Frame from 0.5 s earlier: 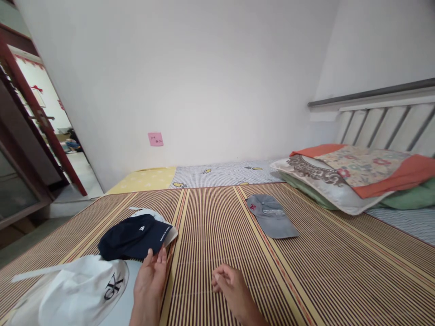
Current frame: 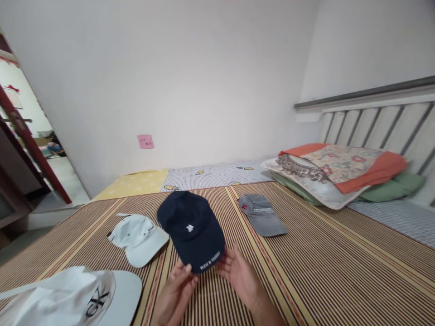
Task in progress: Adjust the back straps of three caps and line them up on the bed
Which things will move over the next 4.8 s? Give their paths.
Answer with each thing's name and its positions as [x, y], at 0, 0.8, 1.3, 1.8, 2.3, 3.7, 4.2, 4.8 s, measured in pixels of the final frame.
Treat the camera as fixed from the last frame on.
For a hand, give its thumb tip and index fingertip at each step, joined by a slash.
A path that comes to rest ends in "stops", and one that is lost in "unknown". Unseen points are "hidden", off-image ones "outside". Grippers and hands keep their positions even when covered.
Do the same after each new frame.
navy blue cap: [190, 230] [210, 252] [217, 280] [216, 286] [214, 289] [216, 282] [216, 284] [215, 287]
left hand: [194, 263]/[190, 250] [186, 260]/[188, 245] [194, 275]/[200, 279] [204, 309]/[212, 286] [200, 287]/[197, 296] [196, 268]/[197, 276] [198, 273]/[197, 282] [199, 272]/[198, 283]
right hand: [236, 240]/[216, 249] [235, 259]/[230, 239] [241, 265]/[229, 265] [221, 306]/[215, 287] [232, 288]/[229, 282] [214, 261]/[215, 265] [208, 270]/[210, 272] [208, 278]/[208, 280]

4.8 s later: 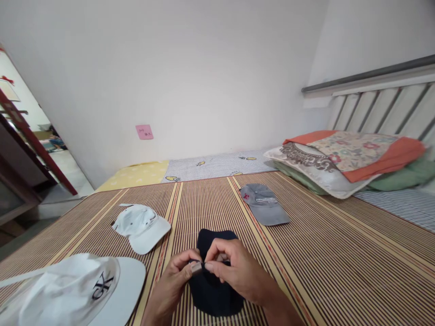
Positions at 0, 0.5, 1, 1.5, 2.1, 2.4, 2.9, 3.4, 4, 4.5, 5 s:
left hand: [199, 260]/[198, 271] [200, 260]/[199, 271] [202, 260]/[199, 274] [210, 266]/[203, 278] [211, 264]/[207, 278] [209, 265]/[206, 275] [201, 253]/[209, 273] [194, 263]/[194, 269] [192, 267]/[191, 273] [198, 264]/[198, 271] [202, 263]/[202, 272]
right hand: [208, 266]/[208, 269] [210, 269]/[208, 260] [220, 266]/[219, 271] [219, 273]/[220, 271] [214, 270]/[217, 269] [224, 274]/[221, 268] [226, 263]/[222, 264] [227, 293]/[221, 277] [224, 258]/[218, 261] [227, 273]/[220, 264] [216, 280]/[207, 260]

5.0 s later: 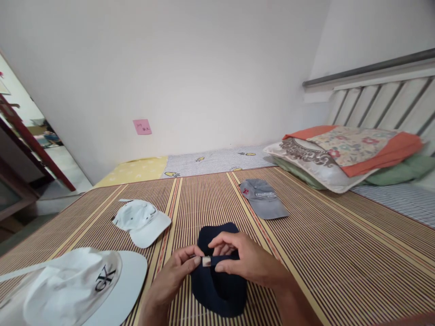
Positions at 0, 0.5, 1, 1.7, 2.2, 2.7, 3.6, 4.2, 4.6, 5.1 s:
left hand: [202, 256]/[203, 264] [209, 267]/[205, 270] [208, 264]/[207, 273] [215, 267]/[211, 272] [209, 263]/[204, 272] [204, 254]/[202, 272] [212, 258]/[200, 274] [201, 253]/[192, 269] [196, 262]/[186, 277] [194, 262]/[190, 274]
right hand: [217, 271]/[208, 252] [215, 260]/[209, 254] [216, 268]/[208, 258] [219, 264]/[213, 260] [224, 253]/[219, 255] [219, 269]/[211, 256] [224, 255]/[219, 252] [227, 260]/[222, 255] [233, 255]/[231, 255] [231, 267]/[226, 261]

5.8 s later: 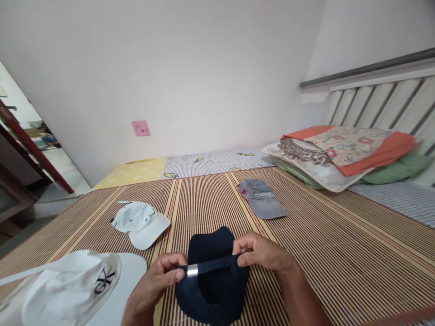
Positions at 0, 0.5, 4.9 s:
navy blue cap: [212, 276] [216, 274] [215, 261]
left hand: [183, 271]/[182, 278] [183, 276]/[185, 276] [187, 240]/[191, 233]
right hand: [236, 266]/[237, 265] [239, 245]/[241, 251] [243, 223]/[220, 227]

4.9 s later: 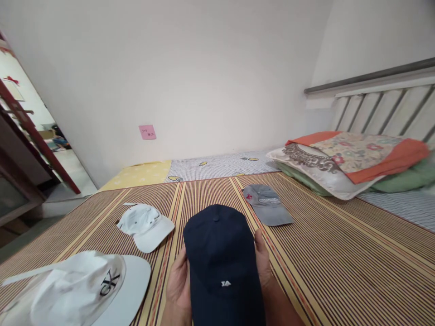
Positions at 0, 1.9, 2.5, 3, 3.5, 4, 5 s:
navy blue cap: hidden [221, 266] [216, 264] [219, 269] [225, 272] [228, 242] [228, 242]
left hand: [193, 244]/[199, 237] [183, 241]/[211, 234] [178, 239]/[198, 226] [187, 243]/[197, 237] [192, 248]/[199, 243] [175, 240]/[182, 236] [167, 247]/[201, 223]
right hand: [250, 229]/[226, 232] [236, 231]/[228, 227] [243, 219]/[218, 223] [235, 227]/[227, 227] [236, 229]/[229, 230] [245, 228]/[247, 232] [191, 273]/[184, 286]

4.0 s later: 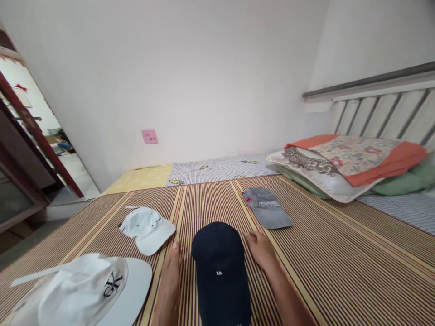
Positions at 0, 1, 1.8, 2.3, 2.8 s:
left hand: [176, 243]/[182, 239] [168, 248]/[200, 226] [182, 246]/[213, 228] [180, 244]/[214, 227] [186, 243]/[218, 227]
right hand: [244, 231]/[246, 234] [190, 274]/[184, 285] [207, 258]/[199, 274] [209, 258]/[197, 274] [200, 262]/[196, 277]

